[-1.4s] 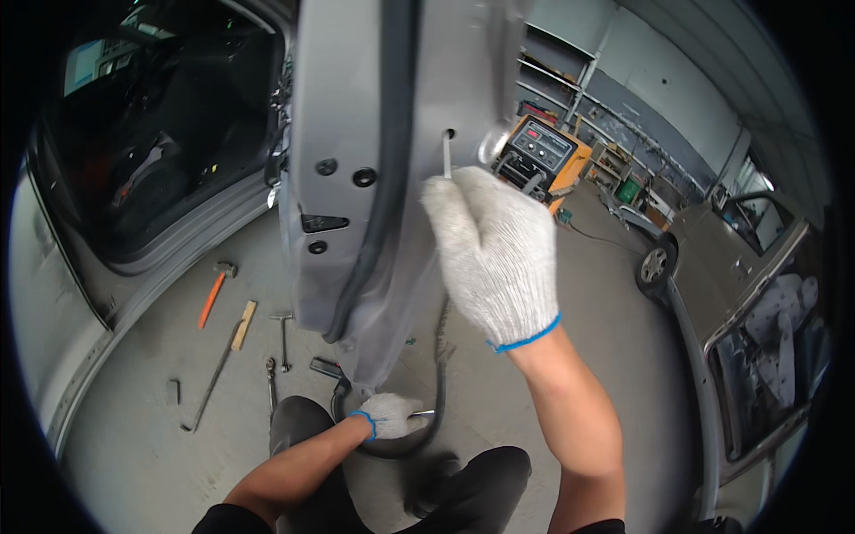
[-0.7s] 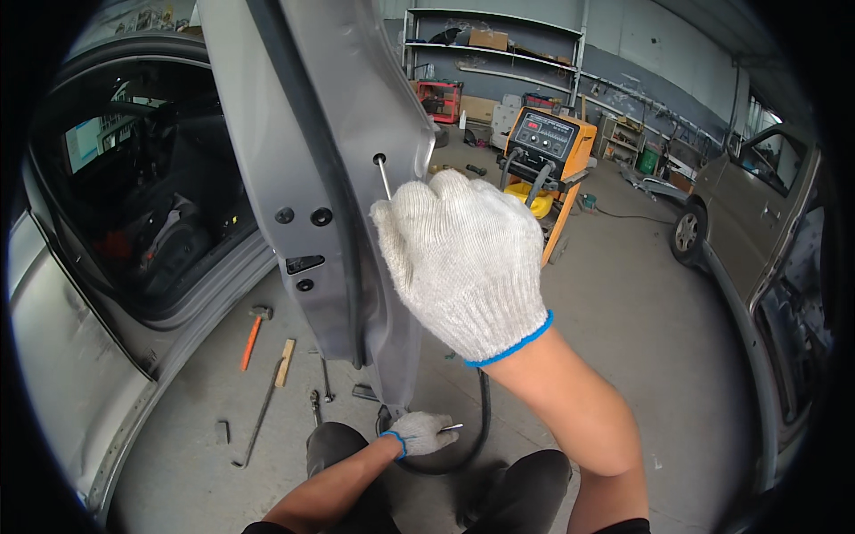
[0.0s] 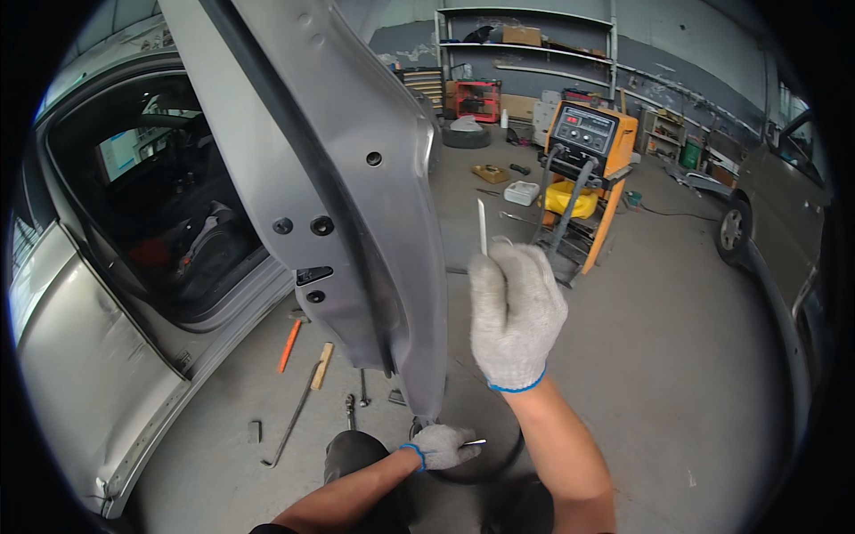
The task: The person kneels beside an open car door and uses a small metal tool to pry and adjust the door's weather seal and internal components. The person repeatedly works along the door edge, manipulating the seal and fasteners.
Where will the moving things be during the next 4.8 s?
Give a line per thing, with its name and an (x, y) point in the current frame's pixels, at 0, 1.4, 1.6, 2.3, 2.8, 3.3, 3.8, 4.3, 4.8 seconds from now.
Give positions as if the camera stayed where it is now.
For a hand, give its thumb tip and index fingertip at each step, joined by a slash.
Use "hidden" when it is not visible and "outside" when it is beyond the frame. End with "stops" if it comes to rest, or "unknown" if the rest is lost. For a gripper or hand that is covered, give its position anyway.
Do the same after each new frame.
silver car front door: (347, 200) (265, 220) (262, 220) (323, 204) (340, 192) stops
blue-handled screwdriver: (466, 445) (429, 453) (428, 450) (440, 444) (382, 332) (432, 338) (451, 298) (427, 223) (394, 199)
metal hook tool with ring end: (484, 238) (423, 263) (423, 263) (428, 264) (493, 265) (493, 318) (395, 287) hidden hidden
left hand: (479, 452)/(470, 442) (433, 458)/(438, 444) (434, 456)/(440, 443) (440, 452)/(443, 444) (400, 363)/(420, 322) (423, 314)/(460, 297) (445, 281)/(478, 283) (420, 193)/(458, 195) (394, 187)/(438, 198)
right hand: (464, 267)/(479, 256) (428, 283)/(428, 278) (425, 284)/(426, 278) (442, 282)/(436, 278) (497, 285)/(491, 281) (497, 345)/(495, 338) (463, 364)/(480, 302) (435, 256)/(444, 211) (425, 251)/(399, 205)

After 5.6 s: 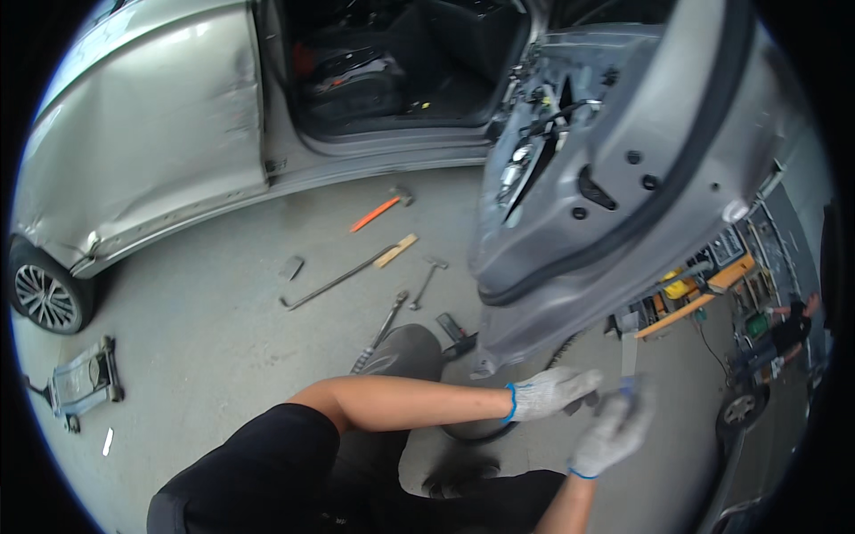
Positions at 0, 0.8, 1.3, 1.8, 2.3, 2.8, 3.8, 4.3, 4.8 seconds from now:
silver car front door: (635, 167) (635, 167) (631, 160) (528, 106) (539, 107) (592, 136) (539, 99) (539, 96) (534, 92)
blue-handled screwdriver: (628, 380) (528, 382) (500, 357) (501, 350) (502, 340) (504, 328) (643, 222) (655, 228) (650, 225)
left hand: (601, 375)/(584, 401) (526, 394)/(522, 395) (503, 368)/(508, 372) (448, 317)/(459, 305) (464, 326)/(471, 323) (506, 302)/(522, 309) (470, 325)/(462, 331) (477, 329)/(467, 334) (475, 331)/(469, 333)
right hand: (616, 395)/(634, 376) (514, 410)/(518, 405) (557, 306)/(573, 307) (498, 279)/(511, 279) (508, 288)/(524, 277) (514, 361)/(517, 345) (640, 247)/(634, 237) (656, 250)/(640, 239) (648, 241)/(642, 231)

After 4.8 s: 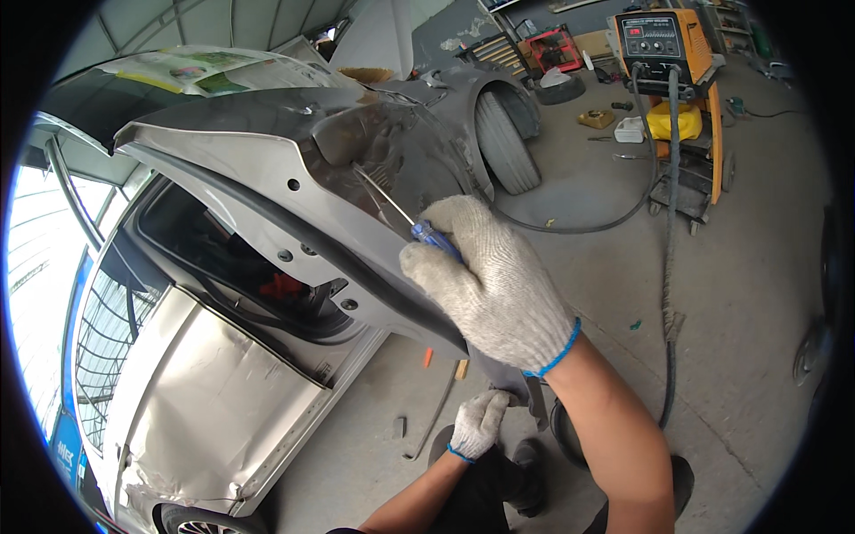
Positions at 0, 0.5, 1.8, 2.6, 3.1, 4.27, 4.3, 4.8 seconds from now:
silver car front door: (331, 214) (332, 213) (378, 205) (338, 208) (338, 208) (331, 211) (330, 212) (342, 205)
blue-handled screwdriver: (415, 226) (419, 206) (450, 198) (422, 404) (422, 369) (445, 294) (443, 295) (458, 300)
left hand: (503, 397)/(510, 399) (511, 398)/(518, 399) (513, 416)/(519, 390) (379, 424)/(421, 336) (400, 381)/(402, 357) (328, 231)/(356, 273) (327, 229)/(353, 273) (327, 221)/(361, 270)
right hand: (421, 246)/(429, 233) (426, 208)/(421, 230) (461, 203)/(454, 200) (417, 416)/(426, 386) (419, 340)/(425, 347) (440, 315)/(449, 323) (440, 316)/(448, 324) (447, 319)/(454, 329)

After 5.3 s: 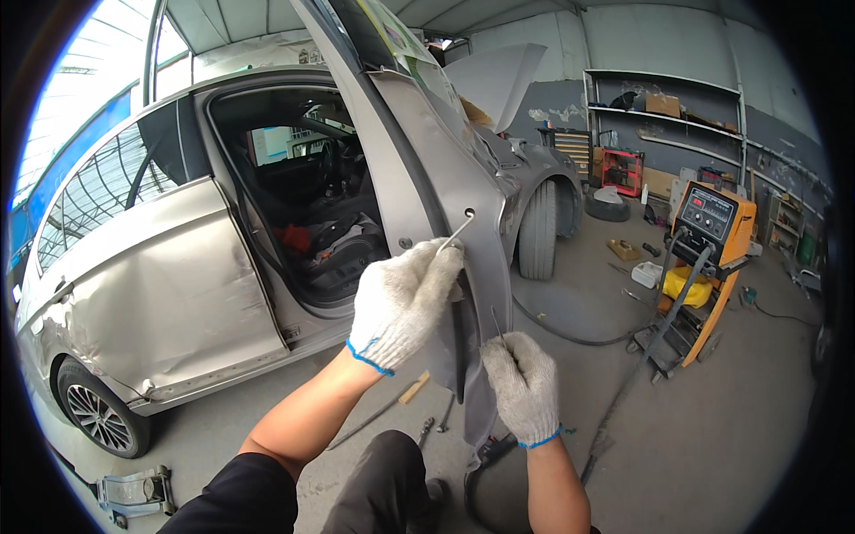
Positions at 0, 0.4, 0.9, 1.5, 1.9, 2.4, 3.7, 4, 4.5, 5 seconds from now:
silver car front door: (445, 227) (446, 226) (447, 227) (451, 230) (458, 227) (460, 225) (458, 223) (456, 211) (447, 198) (458, 202)
blue-handled screwdriver: (501, 334) (505, 335) (504, 334) (533, 337) (528, 338) (529, 336) (522, 331) (520, 332) (521, 339) (514, 330)
metal hook tool with ring end: (453, 236) (450, 230) (467, 235) (466, 245) (471, 243) (474, 239) (470, 236) (465, 230) (469, 218) (475, 222)
left hand: (454, 249)/(460, 260) (450, 240)/(454, 276) (474, 240)/(487, 293) (472, 262)/(482, 310) (470, 259)/(464, 276) (486, 253)/(464, 264) (478, 272)/(476, 252) (477, 268)/(474, 249) (477, 254)/(469, 243) (469, 239)/(461, 225)
right hand: (491, 347)/(491, 351) (495, 344)/(492, 351) (494, 345)/(493, 351) (517, 347)/(507, 330) (510, 347)/(503, 332) (514, 348)/(505, 335) (507, 350)/(499, 342) (505, 350)/(499, 343) (505, 351)/(500, 340) (505, 349)/(503, 336)

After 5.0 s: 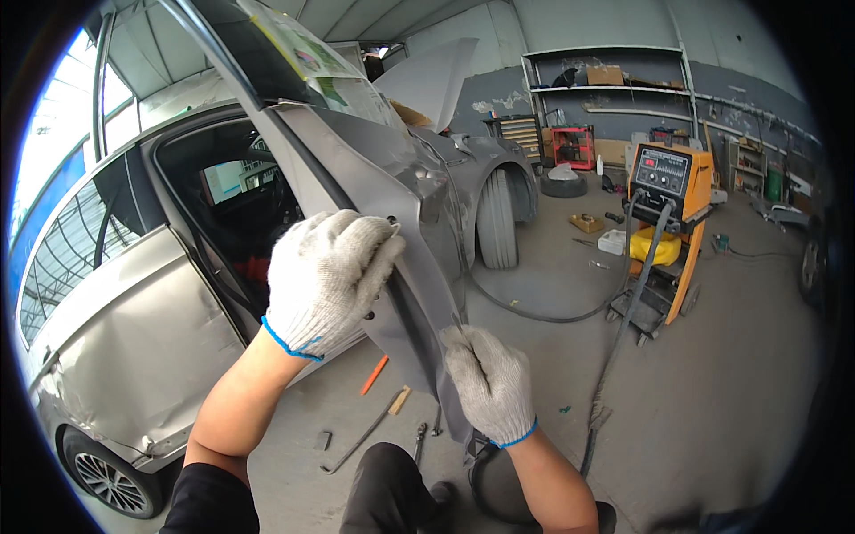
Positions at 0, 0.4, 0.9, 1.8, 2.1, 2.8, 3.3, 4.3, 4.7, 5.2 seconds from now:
silver car front door: (387, 211) (404, 238) (408, 239) (416, 230) (411, 233) (410, 247) (403, 245) (379, 224) (383, 221) (386, 217)
blue-handled screwdriver: (461, 327) (463, 325) (448, 332) (444, 333) (439, 333) (431, 330) (425, 335) (432, 333) stops
left hand: (393, 247)/(382, 235) (386, 243)/(370, 242) (395, 234)/(377, 253) (404, 249)/(396, 244) (400, 256)/(396, 254) (396, 248)/(384, 251) (372, 253)/(382, 239) (400, 264)/(405, 251) (396, 259)/(404, 249) (402, 264)/(397, 256)
right hand: (454, 347)/(451, 334) (459, 345)/(456, 332) (454, 349)/(450, 336) (450, 349)/(450, 333) (446, 349)/(448, 335) (439, 347)/(443, 340) (432, 350)/(438, 346) (438, 353)/(441, 346) stops

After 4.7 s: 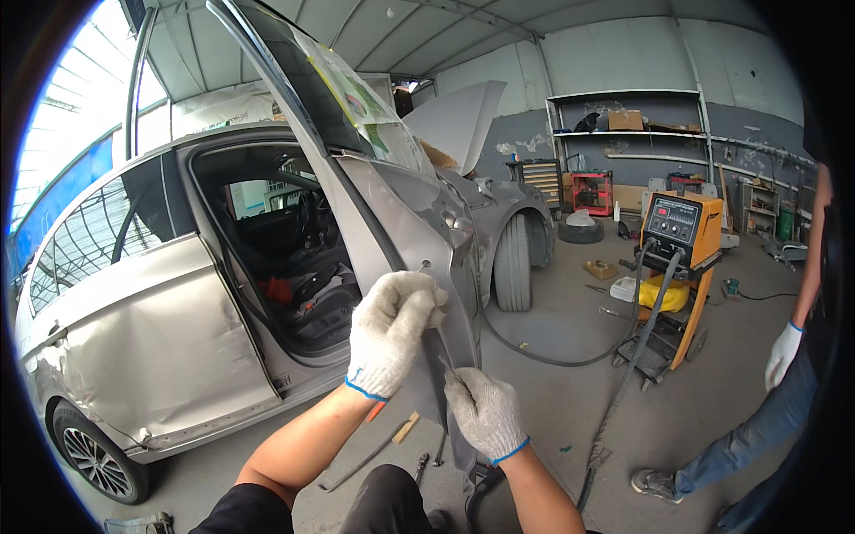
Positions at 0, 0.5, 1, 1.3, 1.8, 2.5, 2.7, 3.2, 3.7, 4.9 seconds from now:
silver car front door: (414, 260) (417, 257) (417, 255) (419, 255) (418, 250) (414, 255) (416, 253) (411, 272) (431, 278) (491, 272)
blue-handled screwdriver: (450, 366) (452, 364) (451, 366) (455, 364) (455, 365) (454, 366) (456, 370) (453, 374) (467, 398) (529, 288)
metal hook tool with ring end: (427, 272) (422, 270) (421, 269) hidden hidden hidden hidden (430, 291) (482, 463) (509, 490)
left hand: (426, 295)/(433, 287) (430, 300)/(426, 293) (428, 298)/(423, 295) (432, 291)/(423, 293) (429, 285)/(415, 293) (436, 293)/(423, 296) (443, 299)/(427, 297) (451, 318)/(445, 307) (479, 482)/(481, 473) (504, 503)/(503, 497)
right hand: (451, 382)/(454, 377) (452, 382)/(456, 376) (452, 382)/(456, 375) (456, 380)/(460, 374) (456, 380)/(461, 373) (455, 379)/(458, 375) (455, 386)/(458, 380) (458, 386)/(460, 380) (473, 408)/(475, 400) (496, 292)/(512, 283)

